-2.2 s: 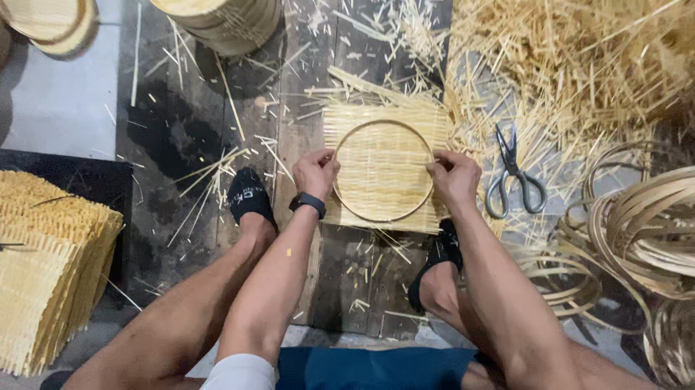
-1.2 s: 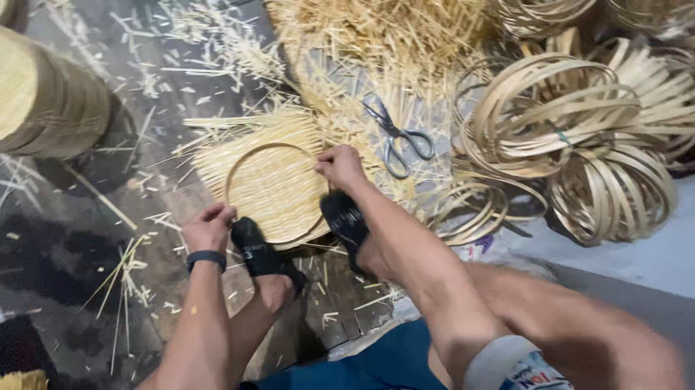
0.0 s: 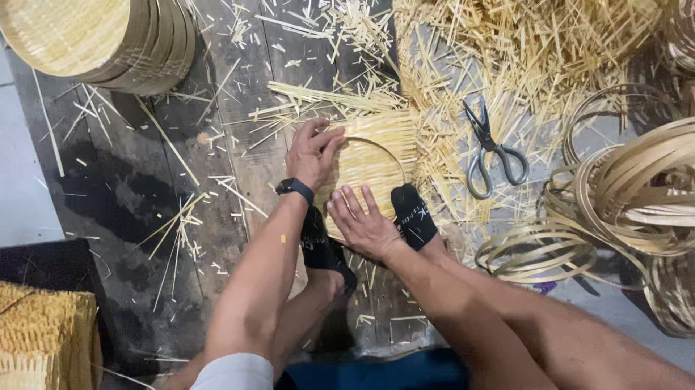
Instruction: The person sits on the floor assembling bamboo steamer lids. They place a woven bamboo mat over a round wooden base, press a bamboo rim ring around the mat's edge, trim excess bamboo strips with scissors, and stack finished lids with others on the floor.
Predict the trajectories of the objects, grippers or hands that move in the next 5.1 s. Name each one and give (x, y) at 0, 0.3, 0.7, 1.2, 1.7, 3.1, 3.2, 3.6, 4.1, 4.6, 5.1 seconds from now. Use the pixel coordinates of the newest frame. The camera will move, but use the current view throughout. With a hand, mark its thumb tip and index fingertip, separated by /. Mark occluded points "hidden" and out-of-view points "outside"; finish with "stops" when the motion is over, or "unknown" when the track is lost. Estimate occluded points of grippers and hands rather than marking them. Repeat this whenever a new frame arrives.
woven bamboo mat: (367, 171) (357, 188) (358, 187) (352, 189) (354, 193) (351, 190) (349, 189) (345, 188) (348, 183) stops
metal scissors: (490, 152) (490, 152) (490, 152) (490, 152) (490, 152) (645, 301) (650, 303) (645, 298) (569, 329) (488, 167) (607, 260)
bundle of bamboo rings: (641, 211) (641, 211) (641, 211) (641, 211) (641, 211) (641, 211) (641, 211) (641, 211) (641, 211) (594, 181) (673, 219)
left hand: (340, 144)/(341, 133) (337, 131)/(338, 124) (341, 126)/(333, 142) (336, 127)/(330, 140) (334, 139)/(329, 146) (348, 201)/(333, 153) (346, 201)/(332, 153) (344, 201)/(328, 151) (362, 188)/(327, 141) (370, 187)/(337, 151) (377, 180)/(332, 152)
right hand: (340, 233)/(330, 202) (349, 171)/(345, 159) (358, 133)/(357, 136) (369, 128)/(367, 143) (405, 145)/(417, 124) (645, 294)/(615, 303) (646, 296)/(618, 307) (638, 289)/(613, 300) (544, 331)/(536, 334) (498, 170)/(486, 168) (608, 253)/(608, 252)

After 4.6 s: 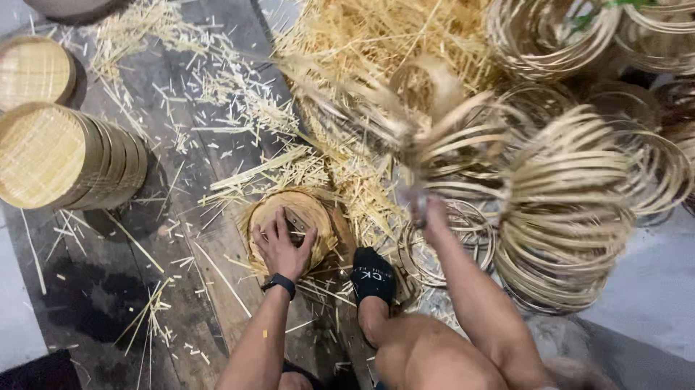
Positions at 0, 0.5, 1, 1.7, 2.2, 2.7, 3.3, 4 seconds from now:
woven bamboo mat: (291, 230) (290, 229) (292, 228) (270, 218) (282, 228) (286, 233) (285, 231) (297, 226)
round wooden base: (292, 227) (291, 228) (294, 226) (273, 219) (285, 227) (288, 232) (286, 231) (299, 224)
metal scissors: (414, 190) (546, 242) (429, 275) (459, 146) (386, 135) (367, 139) (389, 144) (387, 208)
bundle of bamboo rings: (510, 179) (592, 192) (531, 197) (531, 197) (531, 197) (501, 193) (416, 167) (416, 167)
left hand: (315, 232)/(279, 209) (318, 224)/(274, 210) (314, 241)/(265, 212) (297, 234)/(243, 203) (308, 242)/(262, 206) (308, 252)/(282, 204) (313, 240)/(270, 210) (326, 239)/(294, 201)
right hand: (420, 190)/(411, 191) (543, 236)/(544, 235) (423, 292)/(437, 285) (446, 139)/(441, 152) (350, 155)/(359, 131) (425, 155)/(420, 153) (382, 171)/(395, 163) (370, 229)/(393, 228)

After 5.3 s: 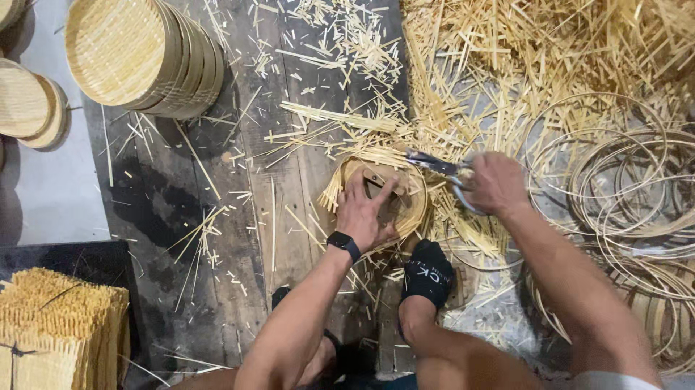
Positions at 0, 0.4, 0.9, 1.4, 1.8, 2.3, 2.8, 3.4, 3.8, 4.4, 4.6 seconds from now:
woven bamboo mat: (378, 198) (378, 199) (378, 200) (369, 202) (369, 196) (376, 197) (372, 199) stops
round wooden base: (380, 196) (380, 198) (379, 200) (370, 203) (372, 197) (378, 199) (373, 200) (370, 200) (366, 200) (368, 203) (369, 204)
metal scissors: (451, 171) (434, 164) (432, 170) (439, 170) (438, 166) (430, 166) (427, 167) (422, 162) (428, 163) (453, 127) (507, 121)
left hand: (391, 231)/(396, 178) (373, 233)/(397, 191) (404, 223)/(390, 176) (381, 239)/(395, 195) (399, 221)/(367, 169) (391, 228)/(377, 169) (379, 234)/(387, 177) (393, 230)/(392, 177) (379, 240)/(391, 193) (375, 242)/(397, 209) (383, 212)/(389, 189)
right hand: (456, 181)/(477, 167) (452, 176)/(467, 161) (445, 183)/(463, 157) (444, 177)/(463, 168) (459, 181)/(469, 162) (448, 171)/(468, 160) (447, 164)/(460, 153) (433, 171)/(458, 151) (453, 165)/(465, 157) (442, 122)/(448, 130) (485, 121)/(497, 136)

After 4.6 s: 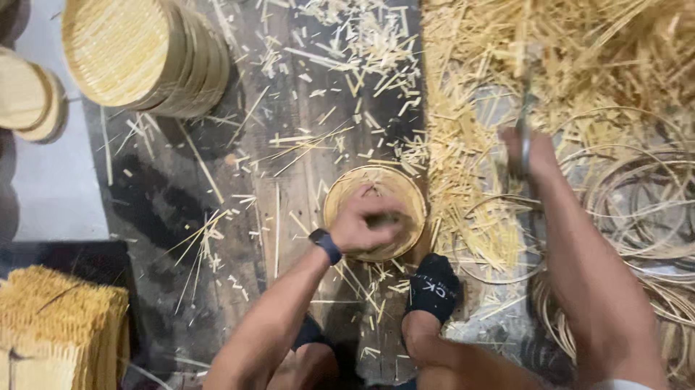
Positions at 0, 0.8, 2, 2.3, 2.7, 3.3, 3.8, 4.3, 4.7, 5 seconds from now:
woven bamboo mat: (375, 212) (390, 222) (384, 195) (381, 193) (378, 181) (331, 188) (304, 106) (105, 17) (97, 15) (87, 23)
round wooden base: (377, 214) (388, 225) (383, 196) (399, 204) (393, 194) (480, 196) (462, 198) (458, 203) (433, 186) (367, 162)
metal scissors: (522, 132) (497, 126) stops
black tie string: (13, 354) (13, 354) (13, 354) (13, 354) (13, 354) (13, 354) (13, 354) (13, 354) (13, 354) (19, 336)
left hand: (391, 223)/(397, 200) (396, 178)/(387, 170) (355, 219)/(359, 216) (364, 223)/(357, 202) (351, 188)/(351, 174) (391, 214)/(373, 184) (298, 170)/(309, 156) (159, 69)/(162, 61) (157, 69)/(149, 53) (42, 235)/(12, 210)
right hand: (498, 129)/(510, 144) (423, 209)/(431, 209) (417, 221)/(413, 223) (395, 225)/(423, 188) (382, 223)/(397, 197) (506, 222)/(488, 208) (482, 216)/(470, 202) (484, 222)/(478, 202) (468, 198)/(452, 195) (407, 163)/(387, 162)

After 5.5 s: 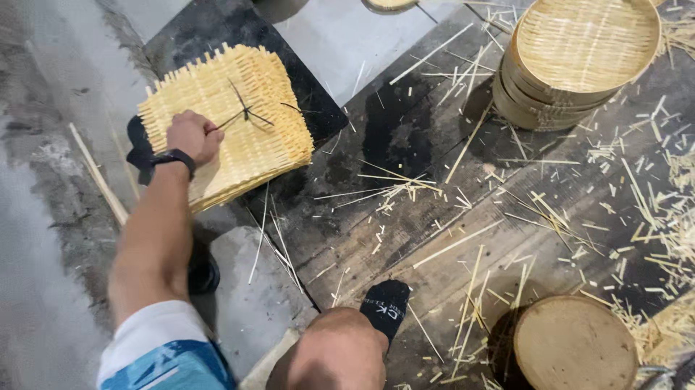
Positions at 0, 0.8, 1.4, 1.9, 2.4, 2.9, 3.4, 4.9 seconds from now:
metal scissors: outside outside outside (524, 200) (518, 182) outside outside outside
stack of woven bamboo mats: (228, 125) (327, 123) (375, 138) (382, 139) (383, 141) (383, 141) (383, 141) (363, 132)
black tie string: (245, 112) (349, 78) (403, 106) (412, 110) (396, 94) hidden hidden hidden
woven bamboo mat: hidden hidden hidden hidden hidden (385, 141) (385, 141) (347, 114)
left hand: (225, 134)/(213, 134) (335, 103)/(312, 109) (376, 115)/(371, 117) (388, 122)/(384, 128) (359, 112)/(360, 115) (157, 236)/(139, 236) unknown
right hand: (586, 327)/(578, 321) outside outside (519, 216)/(519, 242) (499, 201)/(520, 219) outside outside outside

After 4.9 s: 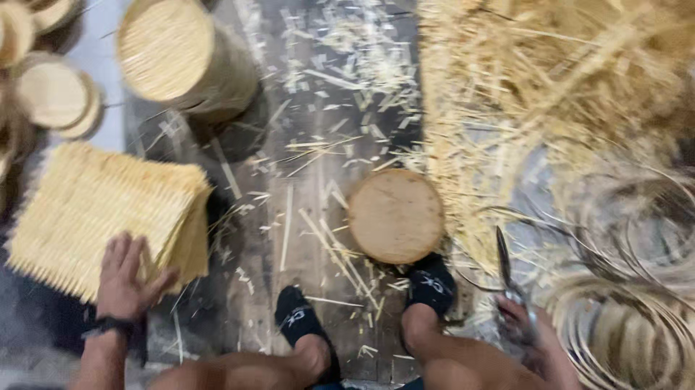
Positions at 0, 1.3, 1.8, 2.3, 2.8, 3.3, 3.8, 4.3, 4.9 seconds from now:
metal scissors: (510, 290) (472, 197) stops
woven bamboo mat: (98, 217) (396, 211) (367, 204) (366, 204) (363, 212) (356, 217) (357, 211) stops
bamboo rim ring: hidden hidden hidden hidden hidden (612, 227) (480, 210) (423, 326) (373, 224)
left hand: (173, 274)/(138, 240) (361, 227)/(349, 212) (322, 212)/(317, 205) (355, 237)/(374, 217) (350, 263)/(370, 228) (348, 275)/(369, 233) (444, 217)/(447, 196) (334, 164)/(343, 235) (267, 165)/(286, 183)
right hand: (507, 299)/(508, 306) (440, 222)/(449, 215) (407, 210)/(415, 207) (409, 214)/(419, 214) (402, 226)/(414, 227) (560, 203)/(575, 195) (503, 222)/(502, 200) (362, 241)/(365, 242) (448, 138)/(430, 172)

